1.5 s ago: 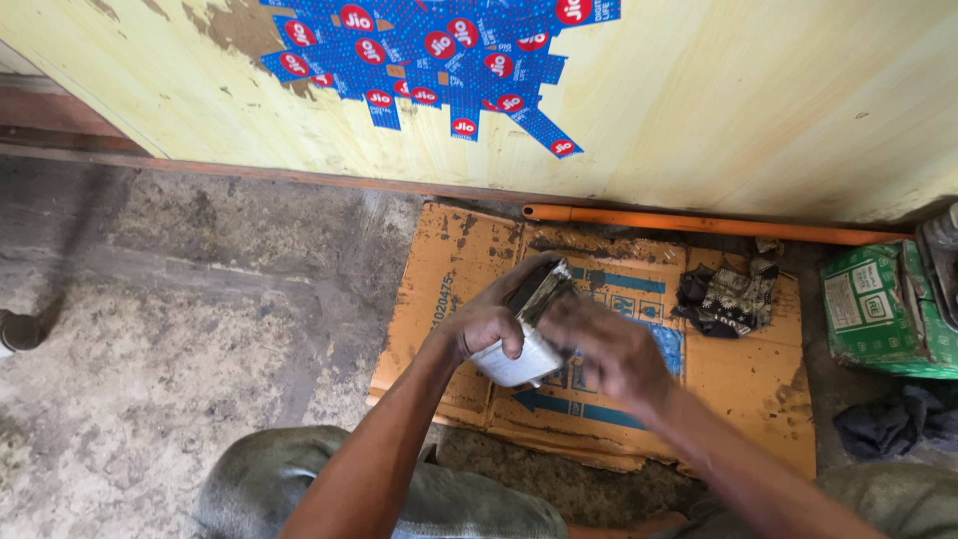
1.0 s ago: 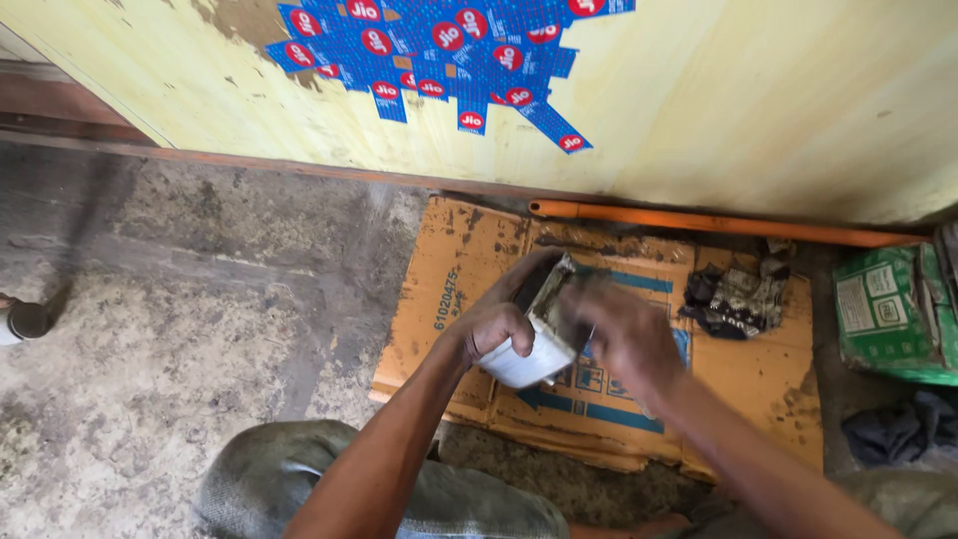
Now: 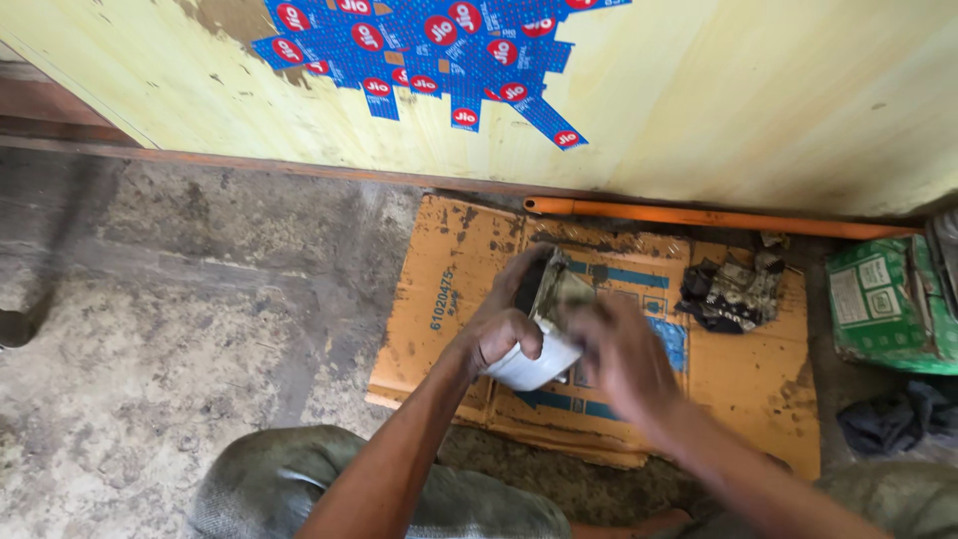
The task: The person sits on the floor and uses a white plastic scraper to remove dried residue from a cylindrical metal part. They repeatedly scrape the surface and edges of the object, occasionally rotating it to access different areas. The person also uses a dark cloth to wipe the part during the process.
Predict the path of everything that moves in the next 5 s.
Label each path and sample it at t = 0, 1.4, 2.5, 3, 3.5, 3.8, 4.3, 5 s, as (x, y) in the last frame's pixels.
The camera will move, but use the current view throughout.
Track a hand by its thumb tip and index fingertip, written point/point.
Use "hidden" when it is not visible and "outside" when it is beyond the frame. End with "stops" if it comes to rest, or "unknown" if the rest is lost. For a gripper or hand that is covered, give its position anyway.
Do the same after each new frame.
grimy metal engine part: (539, 329) (539, 321) (538, 334) (534, 328) (544, 320) (508, 257) (484, 265) (530, 288)
small dark abrasive cloth: (576, 317) (566, 308) (525, 323) (553, 312) (604, 266) (601, 280) (584, 296) (564, 277)
left hand: (526, 354)/(547, 245) (523, 349)/(542, 239) (527, 360)/(543, 248) (520, 353)/(537, 245) (549, 359)/(529, 247) (557, 310)/(469, 232) (511, 300)/(480, 247) (545, 340)/(506, 233)
right hand: (578, 343)/(563, 312) (587, 351)/(563, 325) (551, 334)/(536, 326) (576, 315)/(558, 292) (627, 272)/(611, 257) (614, 271)/(602, 256) (580, 295)/(568, 278) (587, 319)/(557, 279)

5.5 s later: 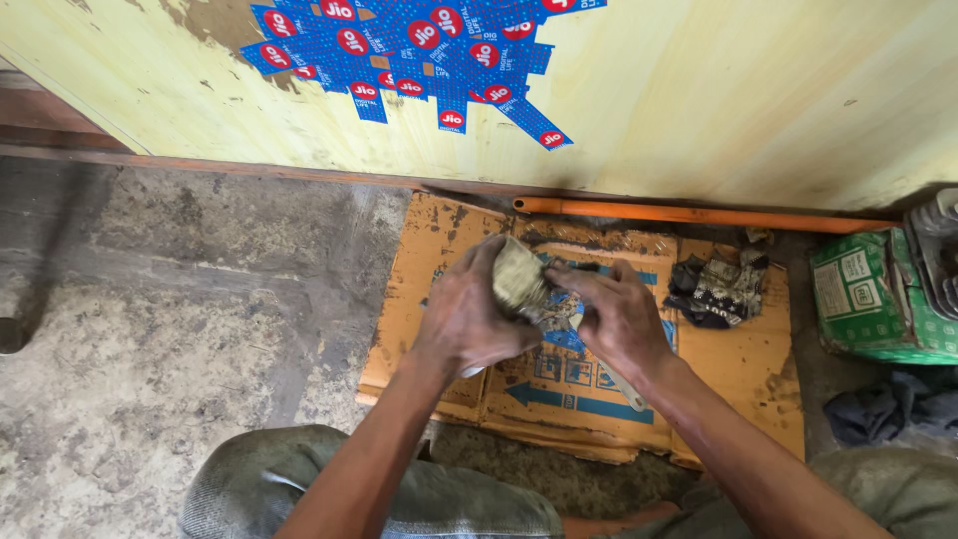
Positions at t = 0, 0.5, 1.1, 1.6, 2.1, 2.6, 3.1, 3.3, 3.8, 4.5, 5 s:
grimy metal engine part: (515, 284) (518, 284) (516, 284) (529, 288) (528, 281) (524, 282) (538, 285) (529, 273) (545, 282) (549, 286) (546, 296)
small dark abrasive cloth: (555, 274) (557, 276) (551, 282) (554, 286) (566, 271) (562, 274) (571, 259) (592, 267) (603, 246) (589, 286) (594, 252)
left hand: (527, 332)/(492, 234) (528, 328)/(496, 233) (522, 328)/(501, 231) (530, 336)/(505, 233) (529, 329)/(508, 231) (527, 335)/(521, 235) (525, 326)/(537, 247) (520, 319)/(520, 228) (529, 332)/(528, 235) (534, 335)/(527, 237) (536, 341)/(536, 243)
right hand: (577, 316)/(549, 291) (579, 320)/(548, 296) (579, 317)/(551, 288) (584, 301)/(554, 285) (587, 285)/(575, 264) (564, 270)/(573, 269) (569, 241)/(567, 256) (592, 248)/(576, 257) (607, 225)/(592, 238) (600, 248)/(613, 255) (602, 221)/(622, 228)

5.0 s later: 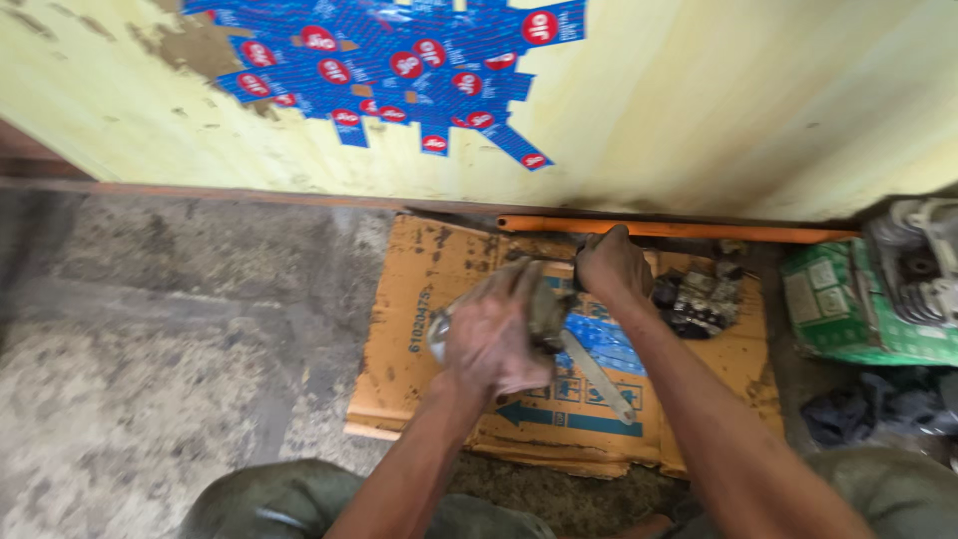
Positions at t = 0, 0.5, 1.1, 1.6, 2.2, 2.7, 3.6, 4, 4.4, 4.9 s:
grimy metal engine part: (539, 314) (540, 307) (515, 311) (533, 323) (529, 324) (533, 322) (514, 315) (520, 320) (511, 311) (519, 319)
small dark abrasive cloth: (581, 266) (578, 282) (560, 277) (583, 269) (582, 272) (570, 298) (635, 305) (699, 351) stops
white serrated scraper blade: (597, 377) (597, 377) (597, 377) (597, 377) (597, 377) (597, 377) (597, 377) (588, 374) (597, 369) (611, 275)
left hand: (530, 359)/(527, 262) (526, 351)/(516, 254) (504, 350)/(489, 260) (521, 371)/(514, 264) (513, 373)/(513, 270) (520, 353)/(515, 268) (505, 361)/(507, 265) (506, 367)/(513, 268) (516, 362)/(495, 263) (524, 363)/(512, 271)
right hand: (587, 236)/(607, 243) (591, 245)/(609, 249) (574, 236)/(583, 242) (601, 239)/(609, 248) (598, 245)/(604, 252) (586, 270)/(593, 277) (633, 261)/(654, 261) (598, 391)/(607, 362) (602, 371)/(601, 354) (583, 291)/(595, 252)

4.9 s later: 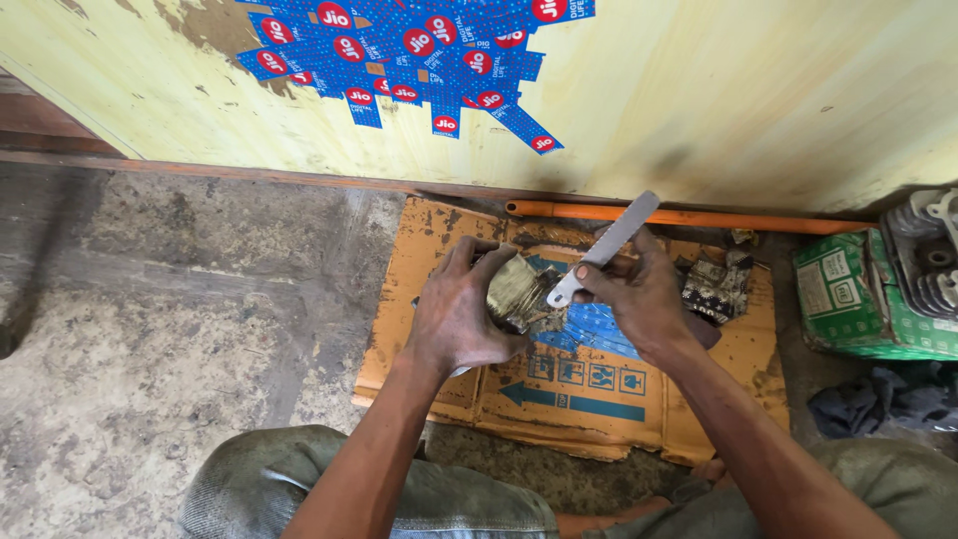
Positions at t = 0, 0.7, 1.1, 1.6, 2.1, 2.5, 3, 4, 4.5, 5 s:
white serrated scraper blade: (605, 249) (607, 258) (604, 264) (615, 260) (611, 251) (625, 242) (631, 240) (604, 236) (615, 243) (636, 247)
right hand: (580, 270)/(593, 231) (564, 285)/(563, 273) (557, 290)/(560, 290) (563, 284)/(568, 280) (562, 281)/(567, 278) (573, 272)/(575, 252) (604, 284)/(671, 184) (565, 261)/(564, 260) (559, 278)/(558, 278) (575, 276)/(577, 275)

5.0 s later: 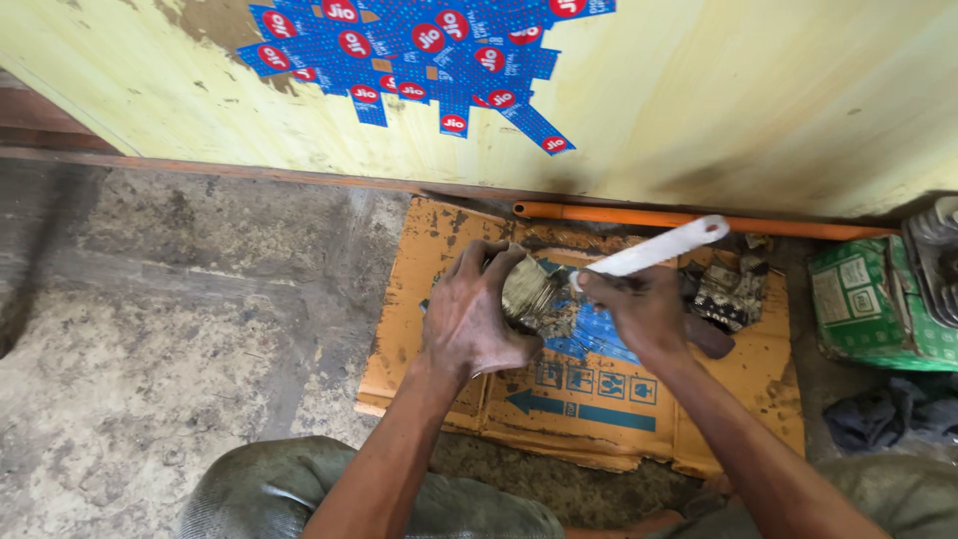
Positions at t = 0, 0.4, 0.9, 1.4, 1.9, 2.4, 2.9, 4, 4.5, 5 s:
white serrated scraper blade: (650, 253) (615, 244) (606, 251) (625, 244) (653, 242) (626, 261) (628, 268) (629, 272) (624, 274) (621, 276)
right hand: (581, 279)/(583, 278) (562, 294)/(569, 301) (564, 302)/(565, 299) (562, 300)/(563, 296) (584, 274)/(586, 274) (565, 287)/(565, 283) (569, 289)/(575, 287) (566, 294)/(570, 289) stops

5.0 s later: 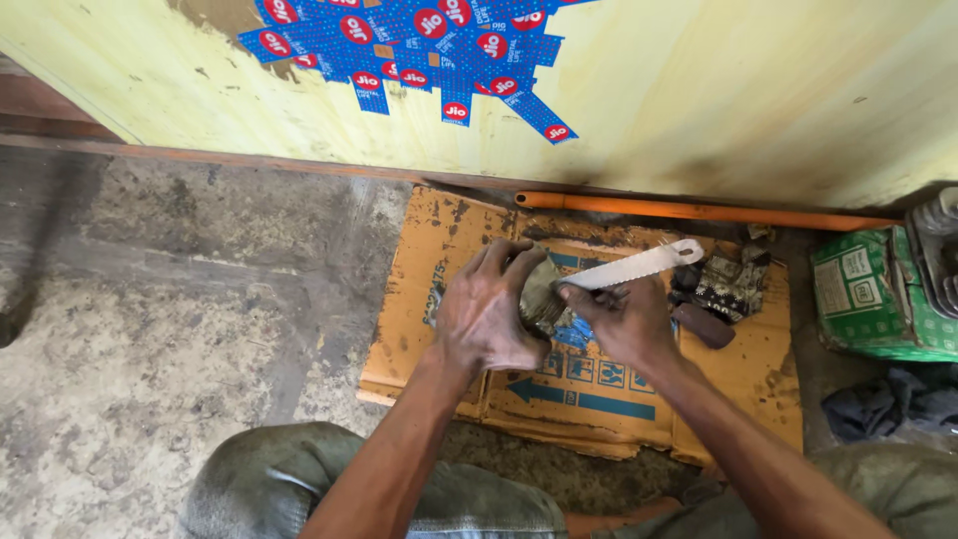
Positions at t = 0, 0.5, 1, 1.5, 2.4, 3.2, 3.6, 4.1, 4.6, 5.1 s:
white serrated scraper blade: (630, 268) (647, 260) (646, 273) (645, 284) (634, 296) (634, 278) (645, 276) (643, 274) (637, 274) (639, 267)
right hand: (570, 290)/(576, 281) (587, 271)/(590, 275) (582, 284)/(586, 283) (578, 292)/(587, 288) (570, 311)/(574, 301) (571, 300)/(575, 298) (576, 300)/(580, 297) (574, 301)/(578, 297) (575, 292)/(583, 303) (568, 293)/(575, 294)

